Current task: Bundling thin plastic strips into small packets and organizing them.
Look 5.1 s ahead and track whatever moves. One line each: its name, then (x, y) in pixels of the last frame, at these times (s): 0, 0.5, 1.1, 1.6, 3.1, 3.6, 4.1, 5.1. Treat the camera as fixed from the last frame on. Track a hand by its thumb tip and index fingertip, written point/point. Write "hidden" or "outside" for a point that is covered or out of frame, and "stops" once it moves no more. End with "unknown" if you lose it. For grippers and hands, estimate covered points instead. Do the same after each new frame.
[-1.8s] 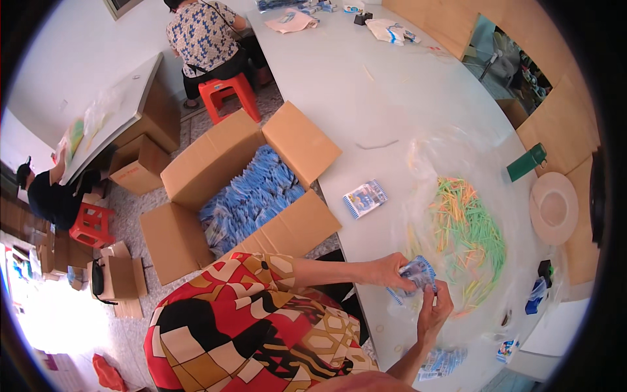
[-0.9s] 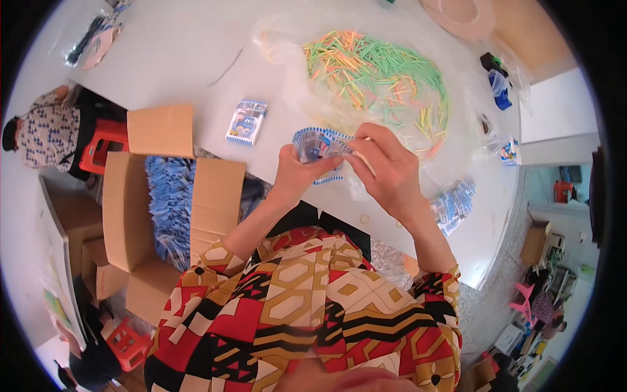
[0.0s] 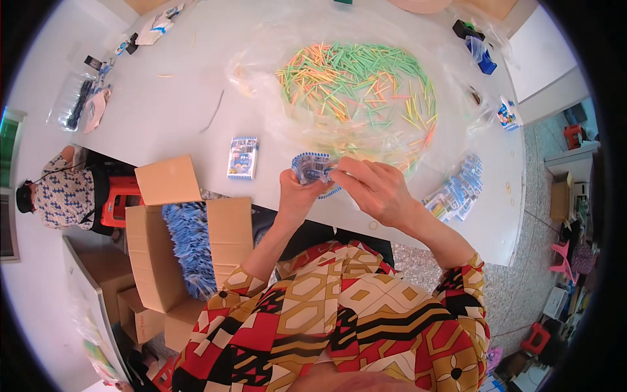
stack of blue and white empty packets: (310, 169) (319, 177) (287, 160) (273, 164) (321, 154) (344, 151) (345, 150) (351, 144)
blue and white plastic packet: (326, 171) (336, 174) (308, 156) (294, 156) (347, 155) (367, 150) (364, 149) (364, 141)
bunch of mostly orange and yellow plastic strips: hidden hidden hidden hidden (410, 95) (396, 119) (388, 118) (392, 111)
left hand: (331, 177)/(329, 166) (339, 186)/(337, 176) (313, 168)/(305, 151) (298, 168)/(292, 154) (343, 166)/(337, 150) (362, 160)/(361, 150) (362, 160)/(360, 152) (359, 153)/(355, 147)
right hand: (351, 188)/(343, 173) (351, 179)/(348, 176) (337, 86)/(335, 79) (317, 72)/(317, 66) (398, 96)/(400, 100) (386, 123)/(384, 123) (382, 127)/(379, 123) (379, 113)/(390, 119)

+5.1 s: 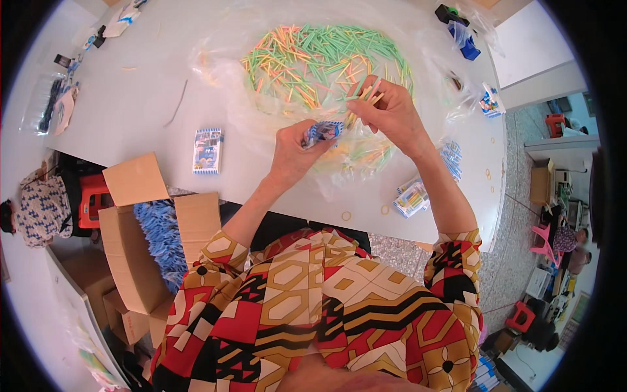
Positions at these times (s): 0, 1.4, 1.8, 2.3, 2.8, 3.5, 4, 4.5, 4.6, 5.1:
stack of blue and white empty packets: (319, 133) (313, 126) (303, 124) (312, 137) (320, 146) (309, 158) (301, 158) (293, 155) (296, 155) (305, 161)
blue and white plastic packet: (333, 131) (332, 122) (331, 129) (408, 170) (407, 205) stops
bunch of mostly orange and yellow plastic strips: (364, 100) (340, 112) (332, 114) (404, 174) (408, 203) hidden hidden hidden hidden hidden
left hand: (328, 143)/(325, 135) (329, 138)/(328, 129) (331, 140)/(327, 124) (325, 138)/(333, 136) (332, 157)/(334, 148) (322, 171)/(324, 159) (321, 171)/(322, 160) (319, 170)/(313, 154) (321, 171)/(315, 154) (321, 176)/(318, 163)
right hand: (349, 102)/(362, 108) (350, 110)/(347, 98) (356, 116)/(349, 108) (427, 168)/(425, 163) (427, 186)/(437, 173) (345, 157)/(348, 154) (331, 160)/(334, 155) (342, 166)/(340, 143) (339, 167)/(337, 148) (344, 167)/(340, 159)

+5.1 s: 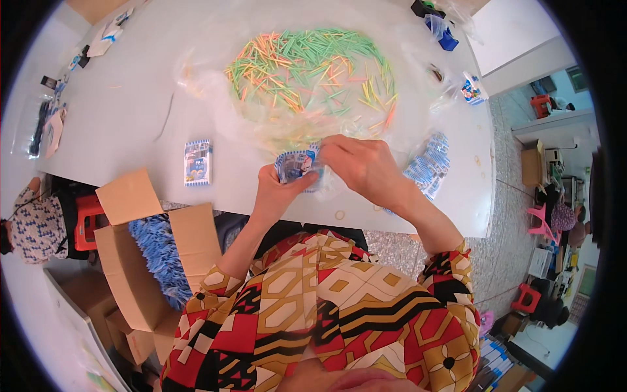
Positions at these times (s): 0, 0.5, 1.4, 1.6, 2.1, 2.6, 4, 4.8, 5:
stack of blue and white empty packets: (293, 165) (288, 160) (258, 161) (257, 160) (259, 161) (260, 168) (291, 152) (299, 160) (312, 165)
blue and white plastic packet: (313, 160) (306, 161) (286, 149) (285, 149) (287, 150) (290, 158) (317, 146) (405, 174) (396, 193)
bunch of green and yellow plastic strips: hidden hidden hidden hidden (374, 58) (389, 69) (322, 138) (399, 176) (390, 195)
left hand: (310, 178)/(306, 165) (310, 167)/(308, 159) (287, 166)/(276, 147) (287, 163)/(276, 146) (290, 166)/(276, 147) (292, 170)/(282, 153) (314, 161)/(310, 150) (314, 162)/(322, 160) (326, 168)/(332, 167)
right hand: (332, 165)/(327, 158) (324, 170)/(316, 162) (382, 65)/(388, 63) (377, 66)/(386, 61) (378, 64)/(379, 60) (379, 73)/(381, 77) (332, 136)/(321, 121) (425, 172)/(422, 167) (412, 192)/(413, 184)

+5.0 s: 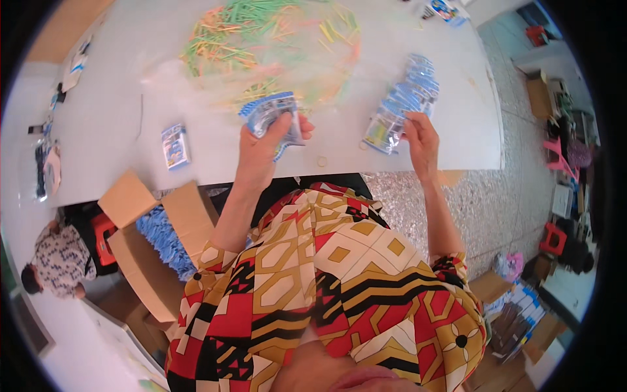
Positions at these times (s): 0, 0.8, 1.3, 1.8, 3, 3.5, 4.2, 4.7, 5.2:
stack of blue and white empty packets: (271, 117) (273, 122) (259, 121) (252, 121) (241, 126) (246, 126) (232, 127) (234, 126) (241, 127)
blue and white plastic packet: (386, 130) (379, 134) (374, 136) stops
blue and white plastic packet: hidden (288, 115) (286, 119) (281, 121) (267, 122) (272, 120) (255, 121) (257, 118) (265, 122)
left hand: (286, 116)/(296, 114) (292, 129)/(292, 116) (282, 131)/(275, 113) (276, 130)/(269, 115) (266, 134)/(256, 117) (269, 134)/(259, 117) (253, 133)/(244, 117) (256, 132)/(246, 116) (264, 135)/(254, 117)
right hand: (405, 126)/(404, 118) (299, 114)/(303, 109) (303, 115)/(294, 93) (324, 63)/(323, 53) (335, 36)/(346, 19) (346, 28)/(349, 21) outside outside (344, 0)/(349, 2)

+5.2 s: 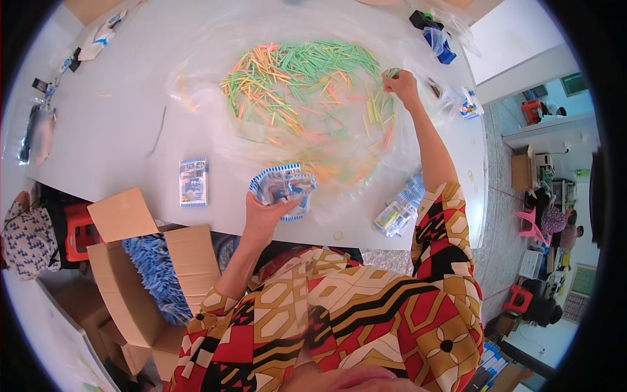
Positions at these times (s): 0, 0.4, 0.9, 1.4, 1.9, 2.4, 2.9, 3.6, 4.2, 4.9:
stack of blue and white empty packets: (275, 186) (276, 185) (283, 188) (294, 185) (292, 181) (287, 183) (288, 182) (293, 181) (291, 181) (311, 191)
blue and white plastic packet: (300, 188) (305, 191) (314, 195) (320, 191) (319, 186) (318, 189) (317, 187) (320, 187) (321, 186) (387, 211)
bunch of green plastic strips: (391, 73) (360, 96) (357, 107) (356, 172) (324, 180) (322, 175) (324, 172) (327, 169) (324, 168) (392, 193)
few yellow plastic strips: hidden hidden hidden hidden hidden (371, 110) (381, 95) (345, 167) (324, 164) (397, 189)
left hand: (296, 201)/(290, 180) (297, 201)/(291, 179) (304, 201)/(297, 180) (310, 200)/(305, 180) (313, 199)/(306, 177) (308, 199)/(302, 178) (310, 199)/(302, 174) (317, 197)/(311, 177) (317, 199)/(308, 174) (323, 202)/(321, 184)
right hand: (382, 78)/(384, 80) (349, 103)/(351, 102) (347, 116)/(351, 113) (337, 189)/(337, 184) (337, 177)/(326, 165) (372, 102)/(377, 99) (377, 103)/(382, 104) (341, 168)/(340, 162) (342, 173)/(329, 156) (405, 194)/(403, 189)

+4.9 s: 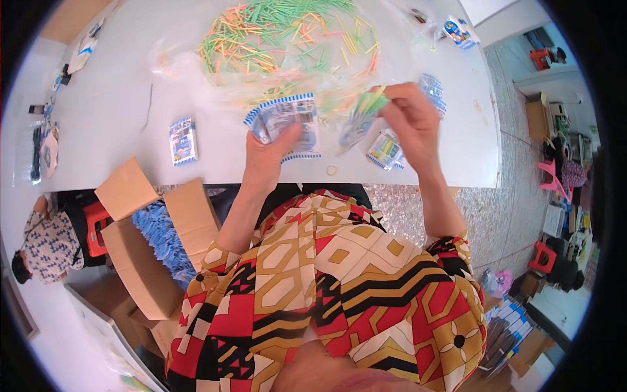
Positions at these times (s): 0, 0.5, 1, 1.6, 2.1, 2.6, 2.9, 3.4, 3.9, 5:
stack of blue and white empty packets: (285, 122) (294, 127) (301, 130) (300, 124) (295, 127) (271, 131) (268, 133) (256, 135) (244, 135) (241, 134)
blue and white plastic packet: (360, 120) (376, 144) (376, 150) (405, 124) (400, 127) (400, 127) (400, 127) (400, 127) (400, 127) hidden
bunch of green plastic strips: (368, 105) (374, 148) (370, 152) (407, 125) hidden hidden hidden hidden hidden hidden
left hand: (300, 130)/(296, 113) (306, 131)/(303, 115) (309, 136)/(307, 120) (313, 129)/(308, 113) (307, 136)/(305, 122) (290, 140)/(282, 124) (295, 140)/(283, 126) (275, 137)/(264, 123) (262, 135)/(251, 123) (258, 137)/(250, 123)
right hand: (386, 106)/(381, 99) (392, 142)/(390, 136) (374, 164)/(369, 154) (405, 137)/(403, 126) (318, 123)/(320, 120) (303, 122)/(297, 109) (300, 126)/(292, 114) (334, 41)/(331, 32) (347, 4)/(344, 1) (340, 1)/outside

